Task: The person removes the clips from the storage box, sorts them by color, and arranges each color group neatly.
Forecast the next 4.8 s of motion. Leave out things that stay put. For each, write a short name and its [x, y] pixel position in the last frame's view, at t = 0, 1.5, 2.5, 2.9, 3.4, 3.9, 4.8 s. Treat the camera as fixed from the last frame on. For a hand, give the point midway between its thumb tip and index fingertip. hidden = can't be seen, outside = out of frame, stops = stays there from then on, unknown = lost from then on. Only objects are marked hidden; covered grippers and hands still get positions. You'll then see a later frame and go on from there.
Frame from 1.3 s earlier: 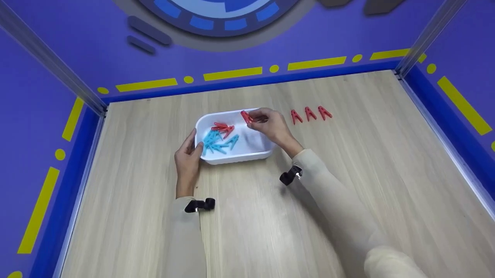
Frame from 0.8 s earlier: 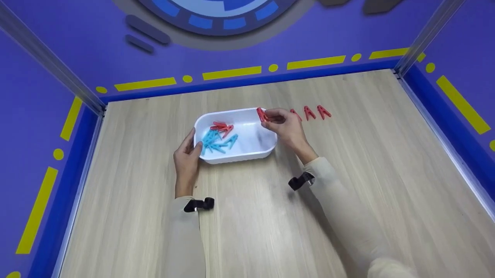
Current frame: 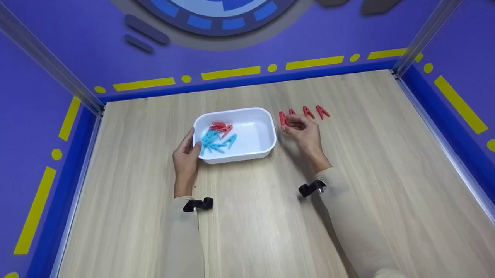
red clothespin: [282, 119] [297, 129] stops
right hand: [287, 126] [301, 135] [301, 136] [298, 131] [268, 125] [246, 131] [236, 131]

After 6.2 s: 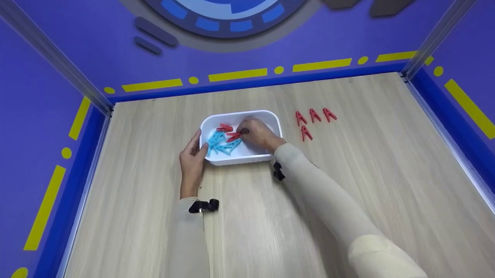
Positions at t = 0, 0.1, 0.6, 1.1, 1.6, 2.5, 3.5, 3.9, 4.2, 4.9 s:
red clothespin: [234, 136] [234, 136] [234, 136] [237, 123] [252, 123] [293, 125] [325, 133] stops
right hand: [242, 138] [242, 138] [242, 138] [245, 128] [259, 129] [302, 130] [334, 132] [333, 133] [328, 136] [328, 135]

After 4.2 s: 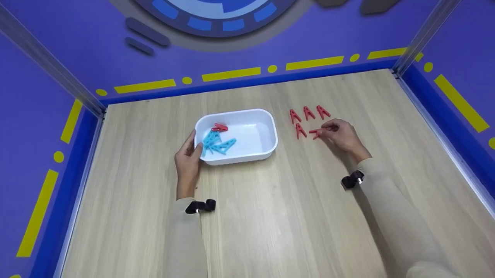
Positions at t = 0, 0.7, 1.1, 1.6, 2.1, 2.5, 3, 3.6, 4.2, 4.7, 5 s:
right hand: [323, 133] [323, 132] [323, 132] [321, 133] [320, 133] [320, 131] [301, 125] [258, 132] [236, 132] [228, 132] [225, 133]

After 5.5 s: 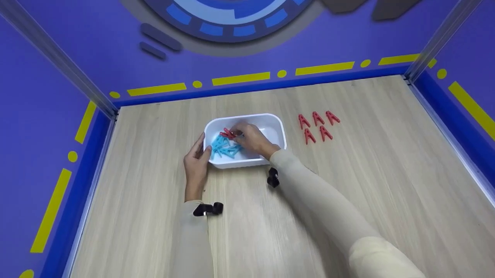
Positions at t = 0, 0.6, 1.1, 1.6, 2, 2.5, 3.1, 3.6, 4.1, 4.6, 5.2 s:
red clothespin: [227, 134] [228, 133] [228, 131] [237, 126] [253, 124] [283, 125] [318, 126] [337, 128] [343, 131] stops
right hand: [235, 139] [235, 139] [237, 137] [246, 132] [262, 130] [291, 131] [326, 132] [344, 132] [351, 135] stops

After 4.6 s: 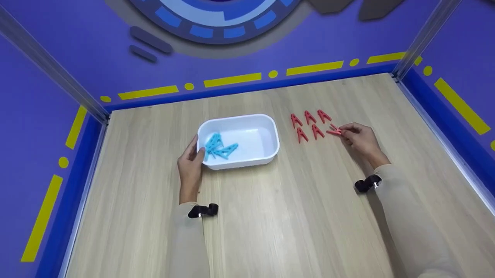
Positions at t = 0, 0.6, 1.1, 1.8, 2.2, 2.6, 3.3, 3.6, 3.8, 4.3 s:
right hand: [343, 133] [340, 134] [339, 131] [340, 130] [339, 129] [337, 136] [337, 136] [337, 132] [328, 129] [294, 129]

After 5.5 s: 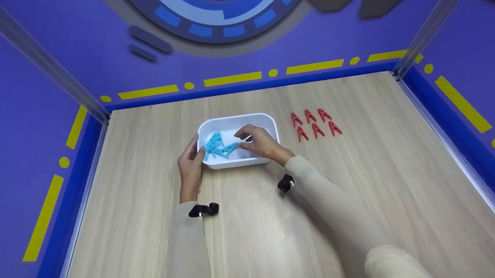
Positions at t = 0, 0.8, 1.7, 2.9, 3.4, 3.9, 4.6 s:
light blue clothespin: [230, 148] [231, 147] [230, 145] [278, 141] [296, 146] [304, 152] [304, 153]
right hand: [240, 144] [236, 149] [239, 146] [284, 145] [303, 150] [310, 154] [311, 154]

